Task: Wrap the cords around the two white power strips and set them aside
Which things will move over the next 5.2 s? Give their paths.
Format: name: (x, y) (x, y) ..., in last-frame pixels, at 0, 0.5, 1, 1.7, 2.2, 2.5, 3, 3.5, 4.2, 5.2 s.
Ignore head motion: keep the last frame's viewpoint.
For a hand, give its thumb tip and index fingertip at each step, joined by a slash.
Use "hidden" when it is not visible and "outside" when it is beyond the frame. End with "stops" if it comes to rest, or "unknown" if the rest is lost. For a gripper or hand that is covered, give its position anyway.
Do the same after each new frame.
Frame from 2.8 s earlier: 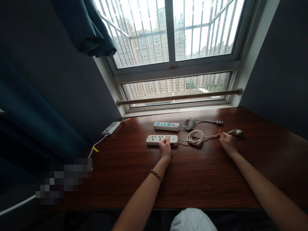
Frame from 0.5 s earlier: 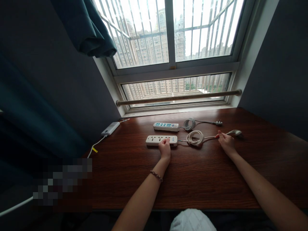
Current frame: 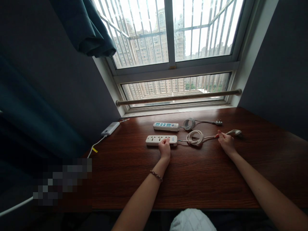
left hand: (169, 137)/(168, 144) (169, 137)/(168, 144) (169, 137)/(168, 145) (170, 137)/(168, 144) (170, 137)/(168, 144) (170, 137)/(168, 144) (169, 137)/(168, 145) (170, 137)/(168, 145) (170, 137)/(168, 144) (187, 142)/(184, 147)
right hand: (219, 132)/(216, 138) (219, 132)/(216, 138) (219, 132)/(216, 138) (220, 131)/(216, 137) (220, 132)/(216, 137) (220, 131)/(216, 137) (220, 132)/(216, 138) (219, 132)/(216, 138) (219, 131)/(216, 138) (230, 132)/(230, 129)

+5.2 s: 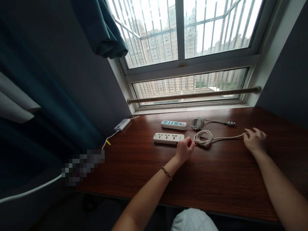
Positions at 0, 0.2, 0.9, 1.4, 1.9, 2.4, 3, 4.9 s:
left hand: (195, 141)/(192, 147) (203, 140)/(200, 141) (203, 133)/(205, 130) (193, 134)/(195, 131) (193, 134)/(195, 135) (194, 136)/(196, 133) (169, 137)/(171, 134) unknown
right hand: (244, 133)/(245, 130) (245, 135)/(246, 131) (244, 124)/(244, 122) (227, 134)/(224, 131) (207, 132)/(206, 131) (194, 137)/(196, 128) (201, 134)/(202, 131) unknown

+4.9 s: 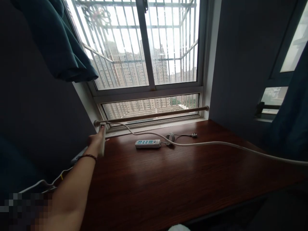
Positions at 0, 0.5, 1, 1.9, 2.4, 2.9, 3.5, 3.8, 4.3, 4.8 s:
large white power strip with cream cord: hidden hidden (134, 195) (153, 149) (151, 139) (147, 136) (154, 128) (154, 133) (166, 137) (170, 125)

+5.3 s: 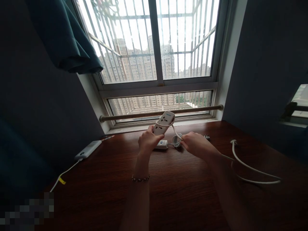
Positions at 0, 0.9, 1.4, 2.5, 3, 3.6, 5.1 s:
large white power strip with cream cord: (161, 126) (186, 150) (173, 120) (174, 136) (186, 153) (183, 123) (182, 149)
left hand: (163, 135)/(156, 128) (172, 155)/(182, 141) unknown
right hand: (181, 142)/(185, 146) (187, 133)/(185, 135) (177, 135)/(177, 133) (188, 137)/(191, 140) (186, 134)/(194, 135) (181, 132)/(183, 128) (183, 149)/(187, 140)

